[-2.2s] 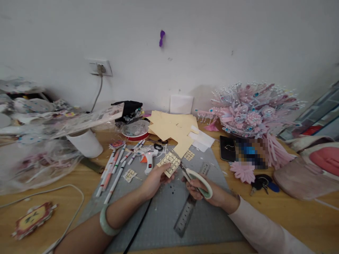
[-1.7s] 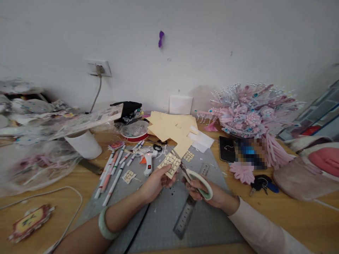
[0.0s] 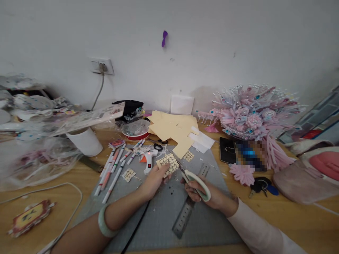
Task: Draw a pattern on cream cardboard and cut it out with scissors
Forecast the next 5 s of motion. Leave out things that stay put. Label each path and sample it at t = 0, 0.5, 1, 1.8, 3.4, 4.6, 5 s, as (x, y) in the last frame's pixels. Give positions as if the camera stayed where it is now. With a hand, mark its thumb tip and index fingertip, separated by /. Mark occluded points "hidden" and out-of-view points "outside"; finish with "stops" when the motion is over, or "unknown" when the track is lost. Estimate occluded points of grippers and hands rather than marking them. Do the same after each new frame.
cream cardboard piece with drawn pattern: (168, 164) (167, 162) (168, 164) (171, 167) (167, 168) hidden (171, 171)
left hand: (173, 163)/(170, 172) (169, 161)/(165, 171) (172, 163)/(168, 171) (175, 167)/(177, 173) (171, 167)/(169, 173) unknown

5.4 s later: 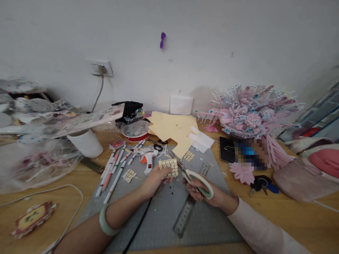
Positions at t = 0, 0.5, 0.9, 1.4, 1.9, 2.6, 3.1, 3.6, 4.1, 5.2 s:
cream cardboard piece with drawn pattern: (168, 169) (168, 163) (169, 164) (165, 163) (165, 162) (165, 159) (165, 160) (165, 158) stops
left hand: (174, 168)/(172, 175) (170, 163)/(168, 168) (170, 162)/(172, 172) (173, 162)/(175, 172) (173, 165)/(171, 174) (171, 162)/(169, 171) (171, 163)/(168, 172) (170, 161)/(165, 167) stops

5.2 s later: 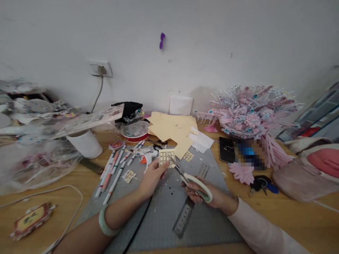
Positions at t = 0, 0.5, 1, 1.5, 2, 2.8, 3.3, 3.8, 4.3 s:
cream cardboard piece with drawn pattern: (167, 158) (166, 162) (166, 162) (167, 165) (167, 168) stops
left hand: (170, 161)/(164, 168) (174, 165)/(169, 171) (173, 165)/(168, 173) (176, 167)/(172, 174) (177, 168)/(174, 178) (177, 168)/(176, 181) (176, 168)/(170, 179) (175, 167)/(170, 178) (174, 172)/(169, 178)
right hand: (188, 184)/(183, 187) (190, 182)/(184, 187) (191, 182)/(183, 187) (191, 182)/(184, 187) (195, 180)/(186, 192) (191, 180)/(187, 192) (191, 181)/(186, 189) (190, 180)/(185, 189) (191, 183)/(184, 190)

